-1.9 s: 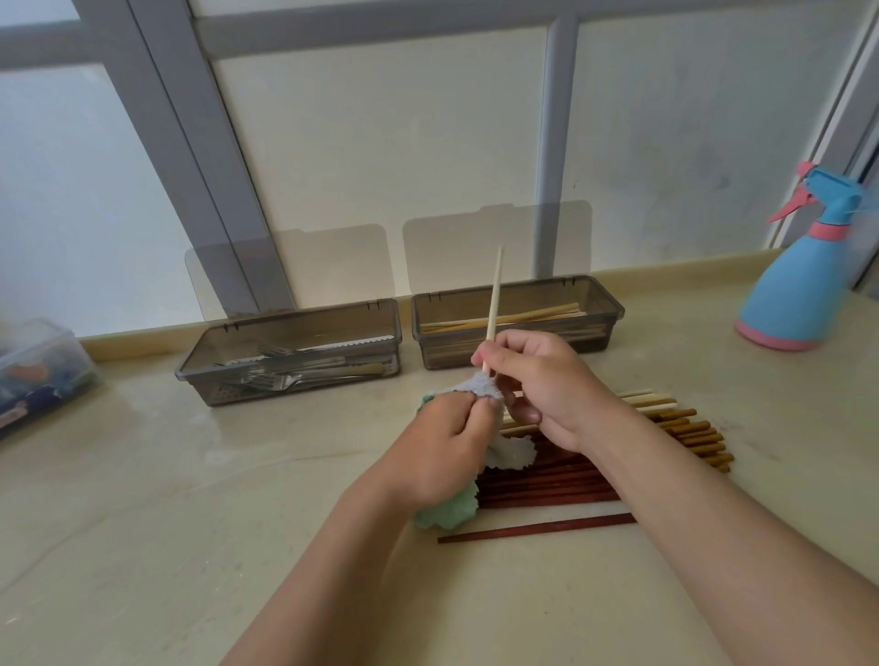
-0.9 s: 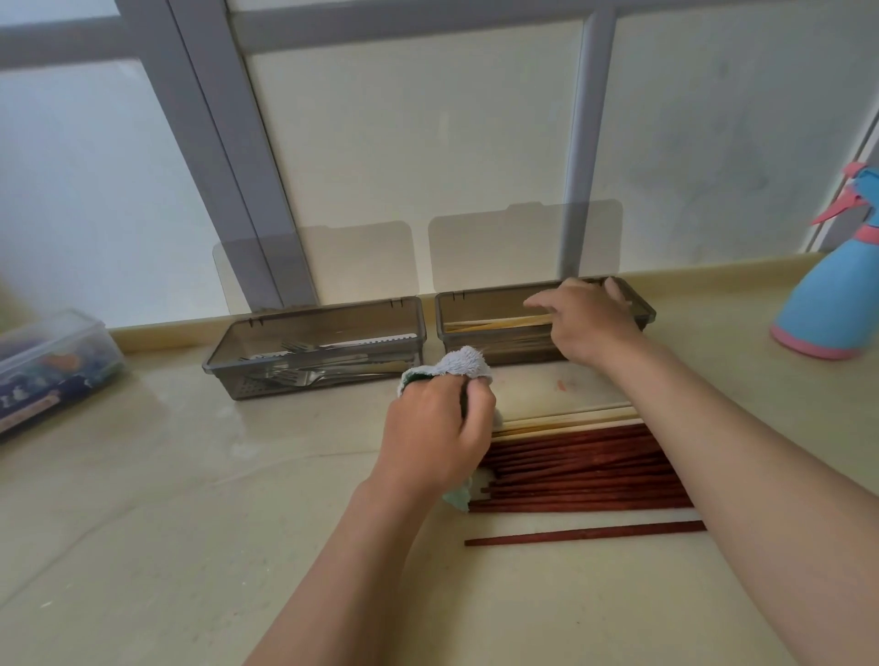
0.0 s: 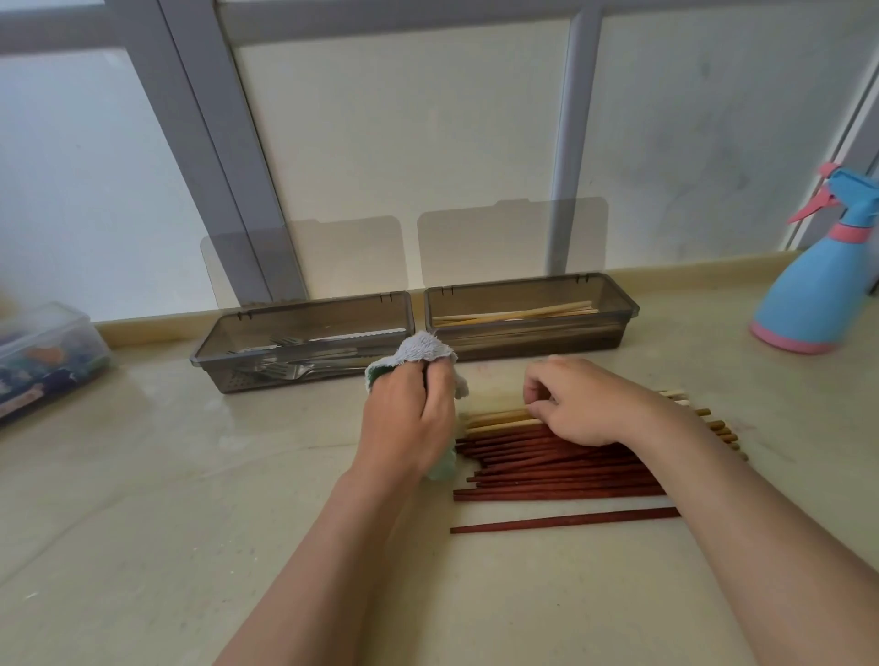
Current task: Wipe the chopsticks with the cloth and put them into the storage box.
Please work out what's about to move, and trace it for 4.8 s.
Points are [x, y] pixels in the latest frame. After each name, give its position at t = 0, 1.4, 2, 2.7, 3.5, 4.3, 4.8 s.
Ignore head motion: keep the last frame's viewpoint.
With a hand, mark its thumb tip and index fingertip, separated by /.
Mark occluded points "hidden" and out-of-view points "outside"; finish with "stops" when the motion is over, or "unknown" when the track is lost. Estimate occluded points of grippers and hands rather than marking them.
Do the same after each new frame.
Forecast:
green and grey cloth: [426, 373] [400, 397] [440, 405] [477, 468] [419, 396] [423, 398] [426, 398]
pale wooden chopstick: [563, 406] [420, 370] [388, 332] [508, 379] [519, 302] [508, 315] [510, 314]
left hand: [437, 355]/[465, 390] [358, 331]/[406, 346] [417, 343]/[448, 382] [516, 407]/[492, 446] [393, 331]/[409, 363] stops
right hand: [525, 398]/[525, 404] [473, 378]/[467, 399] [457, 391]/[458, 416] [517, 329]/[502, 347] [554, 300]/[524, 303] [542, 344]/[490, 293] [521, 349]/[486, 331]

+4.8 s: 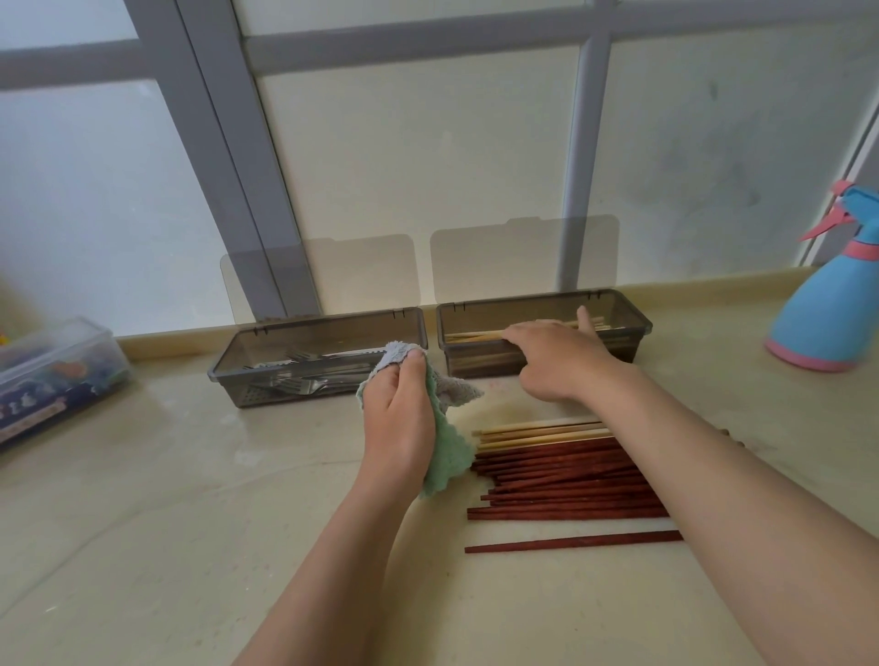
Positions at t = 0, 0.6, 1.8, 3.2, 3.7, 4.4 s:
green and grey cloth: [439, 416] [437, 419] [439, 413] [419, 407] [450, 421] [484, 485]
pale wooden chopstick: [574, 423] [573, 425] [549, 374] [437, 388] [419, 366] [514, 394]
left hand: [412, 349]/[427, 383] [416, 352]/[424, 402] [408, 353]/[436, 385] [390, 346]/[433, 369] [424, 354]/[452, 385] [526, 420]/[514, 460]
right hand: [533, 366]/[497, 348] [567, 405]/[545, 400] [551, 370]/[550, 384] [482, 406]/[480, 429] [481, 426]/[481, 436] [519, 362]/[508, 375]

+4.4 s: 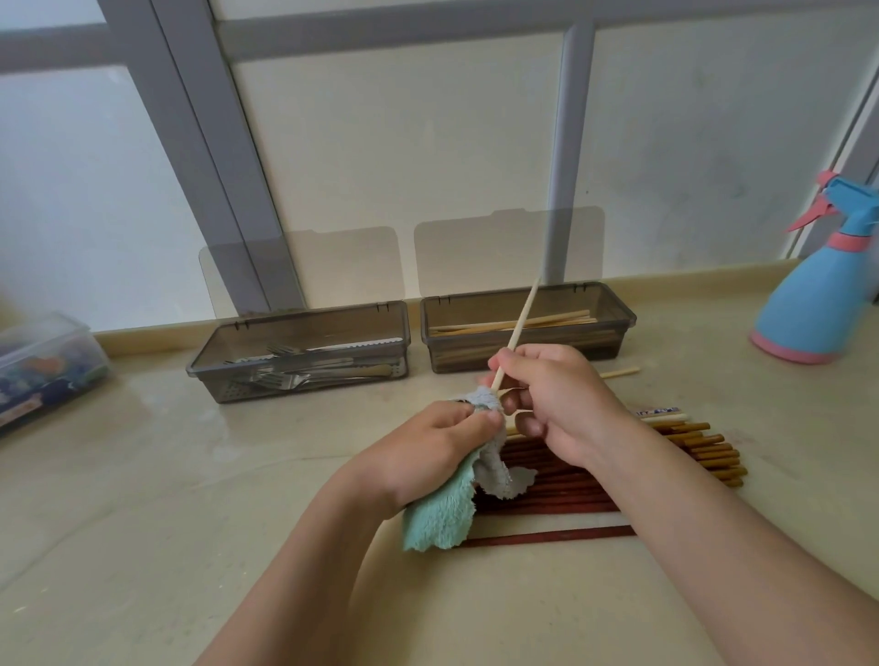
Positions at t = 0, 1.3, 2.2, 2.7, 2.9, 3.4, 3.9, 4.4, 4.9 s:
green and grey cloth: [461, 481] [431, 403] [419, 403] [407, 403] [406, 404] [392, 397] [398, 398] [428, 411] [435, 415]
pale wooden chopstick: [556, 383] [556, 383] [556, 383] [556, 383] [544, 391] [484, 361] [420, 395] [406, 384] [394, 365]
left hand: [505, 415]/[493, 455] [408, 360]/[428, 372] [404, 353]/[432, 369] [377, 341]/[415, 349] [373, 344]/[413, 349] [362, 343]/[383, 345] [358, 347]/[383, 355] [390, 354]/[434, 361] [414, 356]/[437, 393]
right hand: [501, 356]/[490, 369] [467, 342]/[454, 343] [397, 417]/[380, 384] [582, 383]/[552, 374] [585, 379]/[563, 387] [521, 368]/[515, 375] [465, 405]/[464, 412] [450, 396]/[450, 405] [450, 404]/[459, 427]

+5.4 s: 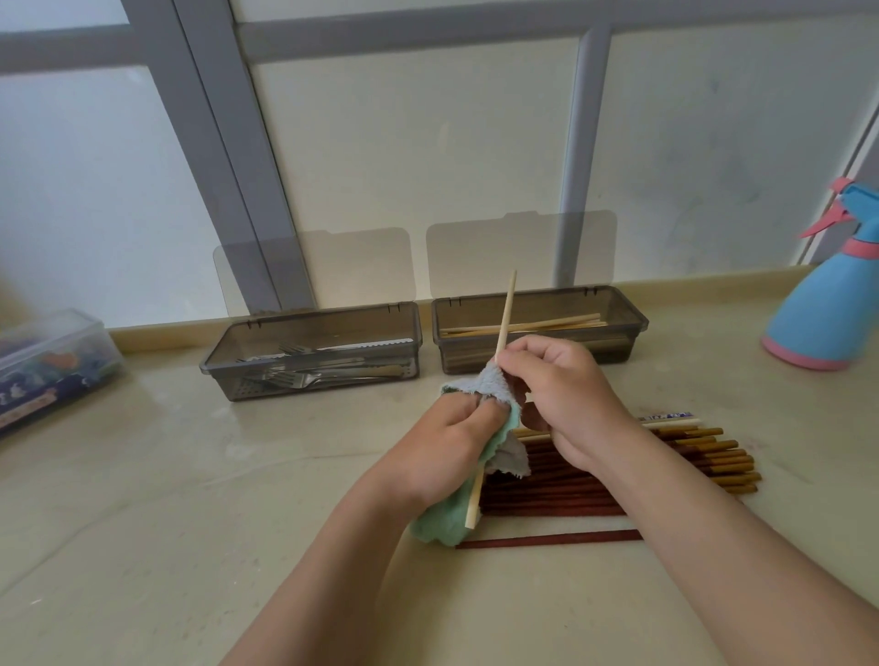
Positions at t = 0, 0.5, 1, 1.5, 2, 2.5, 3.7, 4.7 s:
green and grey cloth: [481, 453] [474, 467] [465, 457] [460, 446] [445, 435] [439, 434] [419, 405] [454, 420]
pale wooden chopstick: [492, 391] [506, 392] [562, 325] [522, 327] hidden hidden hidden hidden
tan bamboo chopstick: hidden hidden [578, 427] [578, 427] [569, 428] [563, 407] [457, 387] [419, 342]
left hand: [510, 400]/[497, 448] [512, 415]/[486, 450] [490, 391]/[488, 454] [473, 380]/[454, 424] [447, 361]/[445, 412] [442, 361]/[447, 406] [376, 339]/[424, 356] [443, 364]/[450, 406]
right hand: [502, 356]/[493, 373] [510, 353]/[502, 370] [590, 338]/[556, 313] [570, 336]/[522, 315] [536, 414]/[526, 419] [528, 394]/[523, 405] [479, 391]/[462, 397] [466, 410]/[483, 440]

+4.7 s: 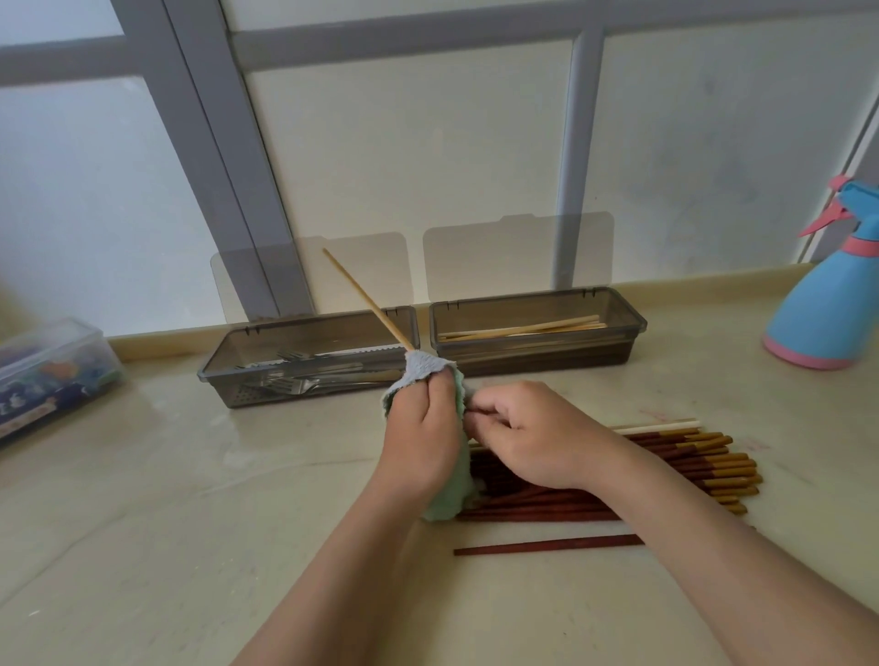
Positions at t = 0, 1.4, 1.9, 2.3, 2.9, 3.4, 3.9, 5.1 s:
green and grey cloth: [450, 426] [459, 449] [451, 447] [445, 442] [444, 429] [451, 426] [438, 420] [488, 470]
tan bamboo chopstick: [412, 349] [521, 329] hidden hidden hidden hidden hidden hidden
brown bamboo chopstick: hidden hidden hidden [570, 436] [516, 388] [467, 389] [431, 384] [514, 375]
dark red chopstick with yellow end: hidden hidden hidden hidden hidden [631, 557] [722, 641] [722, 641]
left hand: [439, 369]/[446, 412] [464, 382]/[449, 436] [439, 378]/[465, 428] [428, 378]/[457, 423] [424, 362]/[464, 402] [421, 356]/[443, 402] [402, 356]/[428, 394] [518, 422]/[486, 458]
right hand: [463, 415]/[480, 446] [577, 329]/[529, 319] [547, 410]/[532, 415] [536, 423]/[535, 430] [507, 380]/[495, 388] [468, 392]/[459, 394] [470, 402]/[467, 423] [520, 350]/[511, 363]

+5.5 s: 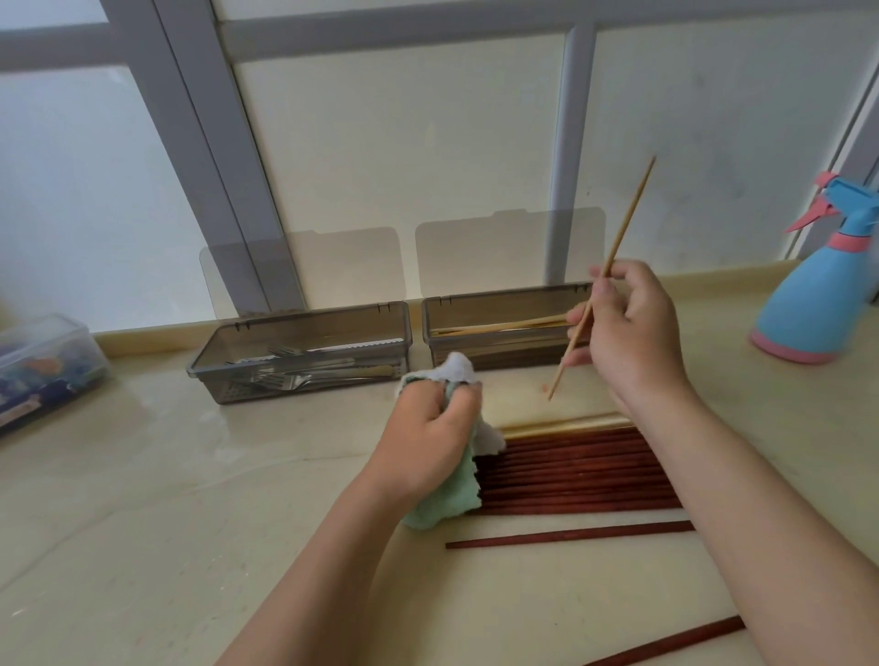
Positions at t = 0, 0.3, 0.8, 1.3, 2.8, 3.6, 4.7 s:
green and grey cloth: [464, 448] [446, 434] [442, 432] [441, 434] [408, 407] [459, 422] [471, 438]
brown bamboo chopstick: [603, 277] [571, 274] [518, 324] hidden hidden hidden hidden
light bamboo chopstick: [577, 420] [577, 420] [577, 420] [562, 423] [437, 377] [409, 335] [523, 323]
left hand: [471, 386]/[457, 437] [441, 368]/[430, 416] [436, 362]/[422, 409] [431, 364]/[424, 412] [371, 338]/[410, 365] [437, 362]/[449, 407] [483, 396]/[451, 441]
right hand: [605, 277]/[589, 269] [583, 277]/[558, 272] [570, 332]/[547, 314] [547, 414]/[541, 420] [477, 392]/[472, 411] [465, 386]/[481, 411] [588, 328]/[545, 314]

